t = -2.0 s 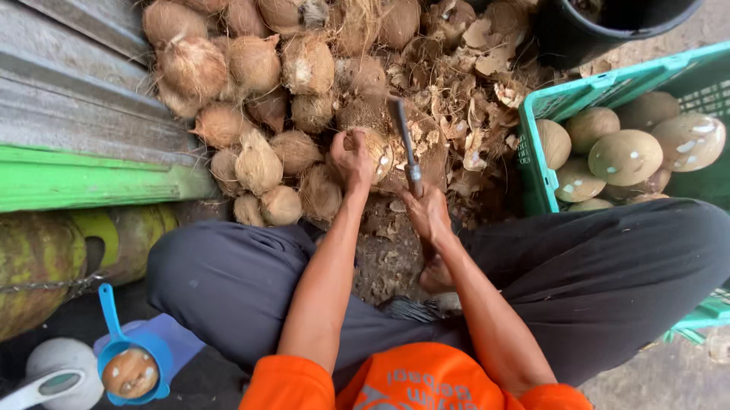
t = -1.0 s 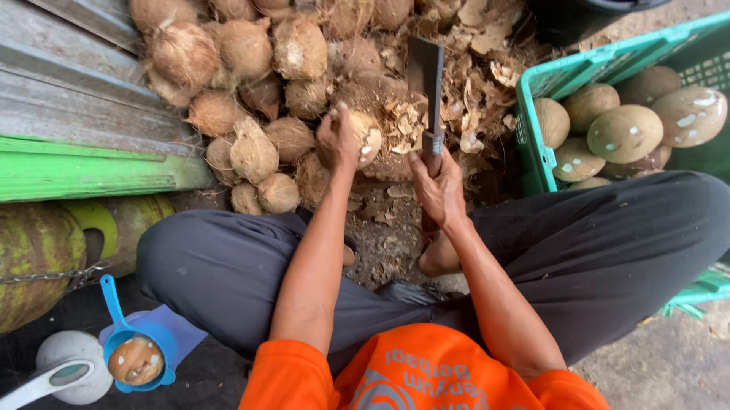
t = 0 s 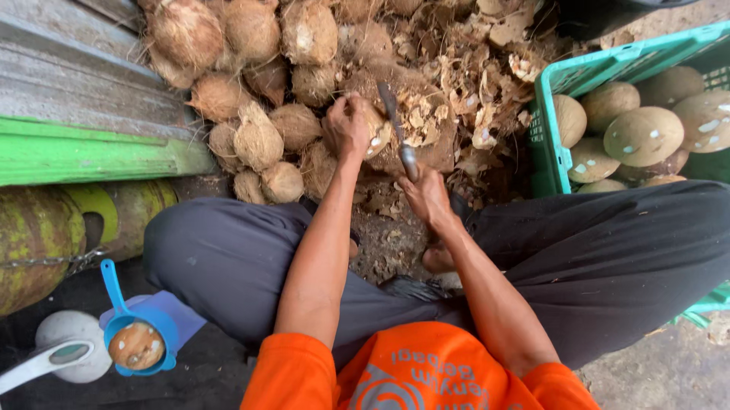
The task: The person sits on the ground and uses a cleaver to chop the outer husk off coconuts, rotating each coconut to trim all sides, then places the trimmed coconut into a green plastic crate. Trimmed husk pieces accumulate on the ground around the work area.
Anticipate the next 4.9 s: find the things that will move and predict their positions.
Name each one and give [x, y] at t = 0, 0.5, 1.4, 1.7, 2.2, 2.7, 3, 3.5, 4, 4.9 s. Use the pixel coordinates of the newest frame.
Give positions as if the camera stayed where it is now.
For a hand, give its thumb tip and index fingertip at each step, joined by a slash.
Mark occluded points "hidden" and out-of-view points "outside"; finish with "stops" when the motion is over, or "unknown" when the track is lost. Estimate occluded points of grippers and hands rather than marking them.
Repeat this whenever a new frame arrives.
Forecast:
cleaver with wooden handle: [404, 145] [407, 152] [431, 132] [450, 115] [419, 141] [412, 153] [428, 132] [429, 130] [426, 136] [416, 142]
left hand: [353, 93]/[357, 106] [358, 90]/[359, 104] [356, 91]/[339, 97] [350, 91]/[349, 102] [352, 98]/[359, 115] [357, 97]/[356, 109] [352, 99]/[333, 101] [358, 103]/[338, 106] [350, 102]/[331, 107] [349, 97]/[343, 101]
right hand: [403, 166]/[407, 179] [394, 173]/[410, 193] [412, 158]/[419, 175] [421, 157]/[427, 176] [407, 161]/[410, 173] [400, 171]/[414, 186] [411, 162]/[421, 178] [413, 163]/[417, 177] [407, 169]/[414, 182] [405, 170]/[409, 185]

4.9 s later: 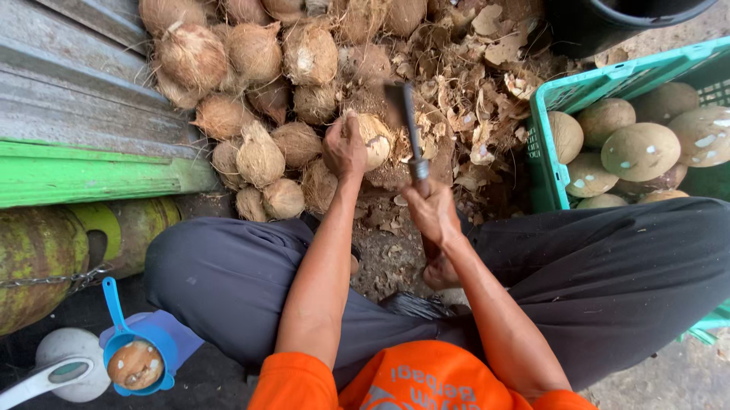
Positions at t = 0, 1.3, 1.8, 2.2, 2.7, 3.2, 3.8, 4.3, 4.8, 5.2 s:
cleaver with wooden handle: [415, 157] [415, 162] [409, 166] [423, 153] [417, 153] [418, 147] [412, 168] [407, 169] stops
right hand: [405, 185]/[410, 200] [405, 182]/[410, 193] [404, 189]/[408, 204] [413, 184]/[420, 184] [408, 184]/[416, 197] [408, 183]/[413, 193] [406, 187]/[411, 197] [403, 190]/[411, 200] [394, 195]/[404, 212] [398, 193]/[409, 208]

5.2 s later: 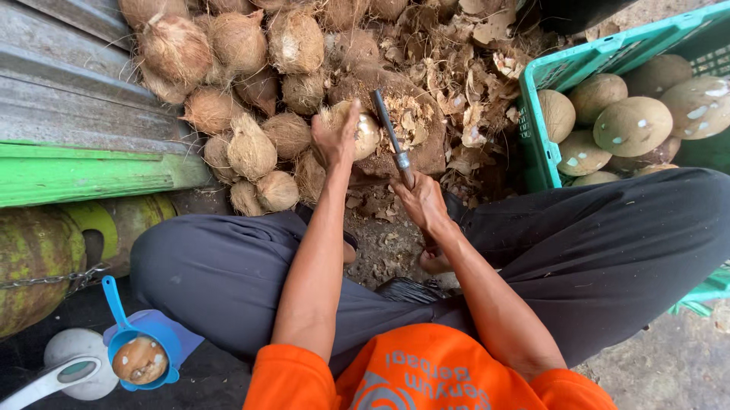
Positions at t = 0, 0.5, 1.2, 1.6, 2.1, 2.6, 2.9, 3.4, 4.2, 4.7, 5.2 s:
cleaver with wooden handle: [399, 153] [402, 149] [407, 147] [421, 129] [413, 134] [415, 129] [396, 155] [399, 160] [434, 117] [428, 132] [400, 145]
left hand: [334, 107]/[327, 118] [355, 112]/[320, 120] [359, 112]/[323, 119] [345, 114]/[315, 124] [341, 115]/[308, 122] [340, 115]/[306, 125] [333, 113]/[305, 118] [339, 114]/[313, 126] [344, 95]/[346, 121] [343, 96]/[351, 114] [347, 99]/[339, 107]
right hand: [393, 181]/[404, 195] [395, 175]/[409, 190] [404, 174]/[407, 184] [409, 165]/[419, 181] [399, 174]/[400, 186] [394, 168]/[401, 181] [387, 183]/[400, 194] [395, 187]/[408, 199] [413, 159]/[420, 178] [402, 163]/[408, 183] [391, 175]/[399, 185]

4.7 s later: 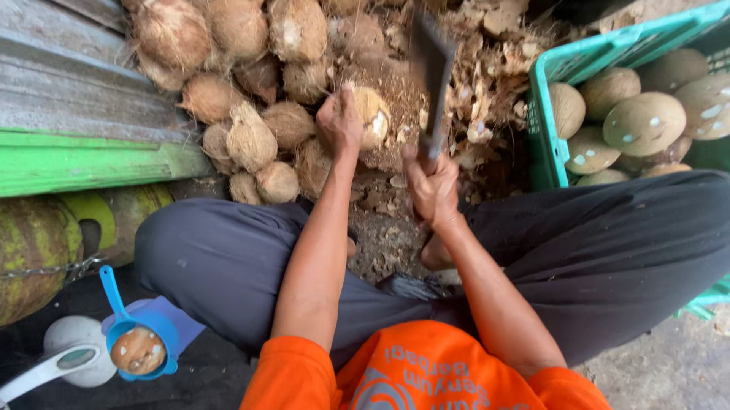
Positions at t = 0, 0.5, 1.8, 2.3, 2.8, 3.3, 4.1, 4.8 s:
cleaver with wooden handle: [432, 125] [403, 138] [400, 144] [426, 123] [402, 138] [426, 116] [402, 149] [413, 131]
left hand: [346, 86]/[354, 105] [350, 89]/[341, 97] [353, 94]/[345, 100] [345, 95]/[343, 101] [348, 92]/[343, 115] [347, 94]/[342, 99] [338, 96]/[338, 105] [345, 89]/[334, 98]
right hand: [405, 157]/[410, 177] [393, 168]/[401, 179] [396, 175]/[410, 190] [398, 158]/[406, 177] [391, 172]/[399, 186] [403, 157]/[413, 177] [395, 176]/[402, 186] [402, 164]/[410, 179]

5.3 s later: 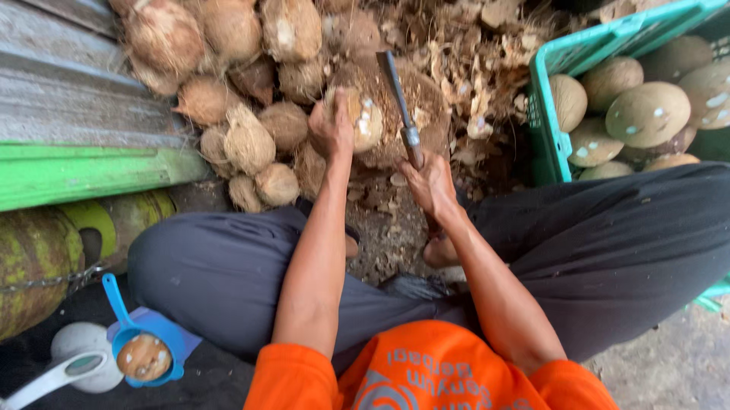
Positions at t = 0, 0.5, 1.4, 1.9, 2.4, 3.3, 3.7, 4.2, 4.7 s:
cleaver with wooden handle: [407, 126] [404, 132] [394, 146] [413, 124] [411, 125] [397, 143] [406, 135] [421, 111] [405, 122]
left hand: [340, 90]/[331, 102] [328, 95]/[333, 120] [333, 101]/[337, 121] [336, 98]/[326, 113] [339, 88]/[340, 104] [334, 93]/[338, 110] [324, 93]/[330, 113] [334, 87]/[339, 107] [332, 95]/[336, 114]
right hand: [402, 165]/[414, 177] [401, 168]/[405, 179] [389, 171]/[394, 174] [403, 157]/[418, 175] [398, 158]/[410, 179] [395, 175]/[405, 191] [397, 170]/[404, 184] [401, 153]/[409, 172] [394, 160]/[407, 175]

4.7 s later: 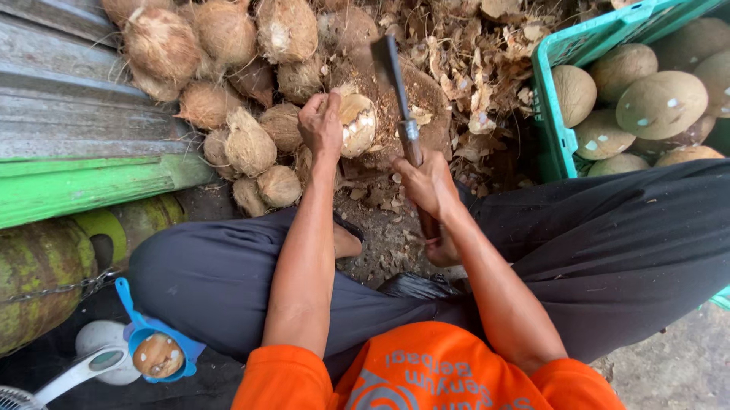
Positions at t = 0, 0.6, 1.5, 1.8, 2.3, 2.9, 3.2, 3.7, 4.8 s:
cleaver with wooden handle: [406, 120] [392, 142] [390, 142] [391, 145] [407, 132] [404, 127] [399, 138] [397, 142] [402, 118]
left hand: [332, 93]/[337, 112] [331, 91]/[334, 115] [326, 92]/[333, 104] [336, 85]/[338, 96] [345, 98]/[342, 100] [347, 109]/[341, 105] [347, 109]/[340, 107] [343, 114]/[337, 105] [335, 102]/[333, 108]
right hand: [395, 159]/[409, 173] [382, 170]/[394, 182] [385, 166]/[395, 178] [383, 167]/[395, 177] [399, 158]/[414, 177] [394, 164]/[408, 179] [391, 168]/[407, 186] [391, 170]/[391, 179] [391, 159]/[404, 173]

